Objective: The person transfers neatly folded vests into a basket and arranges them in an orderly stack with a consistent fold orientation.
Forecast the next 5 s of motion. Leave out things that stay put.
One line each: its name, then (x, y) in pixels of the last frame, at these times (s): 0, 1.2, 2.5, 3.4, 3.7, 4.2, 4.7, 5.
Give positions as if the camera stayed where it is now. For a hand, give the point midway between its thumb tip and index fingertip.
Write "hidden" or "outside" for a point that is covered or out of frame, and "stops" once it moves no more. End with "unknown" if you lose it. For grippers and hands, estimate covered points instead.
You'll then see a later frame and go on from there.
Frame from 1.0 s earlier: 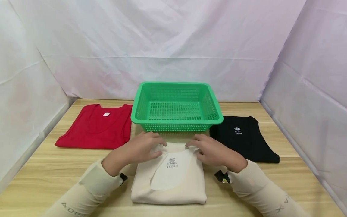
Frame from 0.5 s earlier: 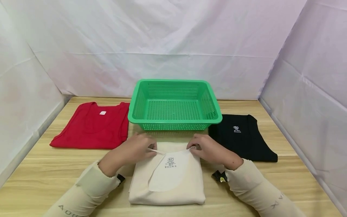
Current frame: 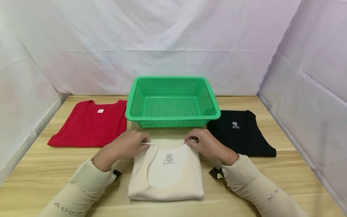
folded cream vest: (166, 170) (167, 170) (168, 169) (167, 166) (167, 166) (170, 167) (170, 168) (173, 165)
left hand: (147, 148) (149, 151) (155, 148) (151, 155) (154, 154) (156, 159) (153, 166) (155, 163)
right hand: (186, 143) (189, 150) (185, 147) (188, 160) (187, 160) (185, 156) (186, 161) (189, 157)

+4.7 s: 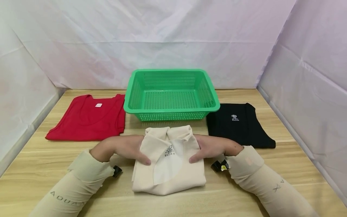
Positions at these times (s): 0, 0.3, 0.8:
folded cream vest: (169, 160) (171, 158) (172, 137)
left hand: (152, 159) (154, 156) (151, 135)
right hand: (184, 153) (188, 149) (193, 131)

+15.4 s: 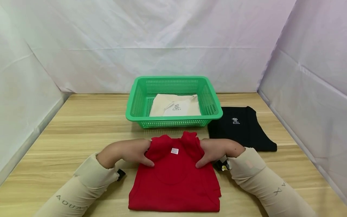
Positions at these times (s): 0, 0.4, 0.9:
left hand: (152, 164) (155, 164) (154, 156)
right hand: (193, 162) (196, 163) (191, 154)

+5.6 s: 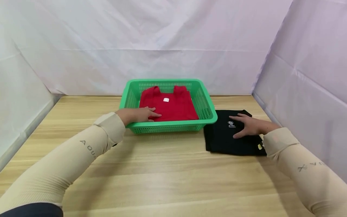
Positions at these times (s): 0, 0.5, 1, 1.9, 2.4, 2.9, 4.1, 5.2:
folded black vest: (234, 133) (235, 140) (238, 152) (224, 174) (201, 173) (183, 173) (173, 173) (173, 173)
left hand: (157, 120) (157, 120) (157, 120) (157, 119) (156, 119) (155, 118) (149, 104) (147, 148)
right hand: (232, 128) (234, 135) (236, 145) (220, 165) (199, 164) (181, 163) (188, 152) (190, 145)

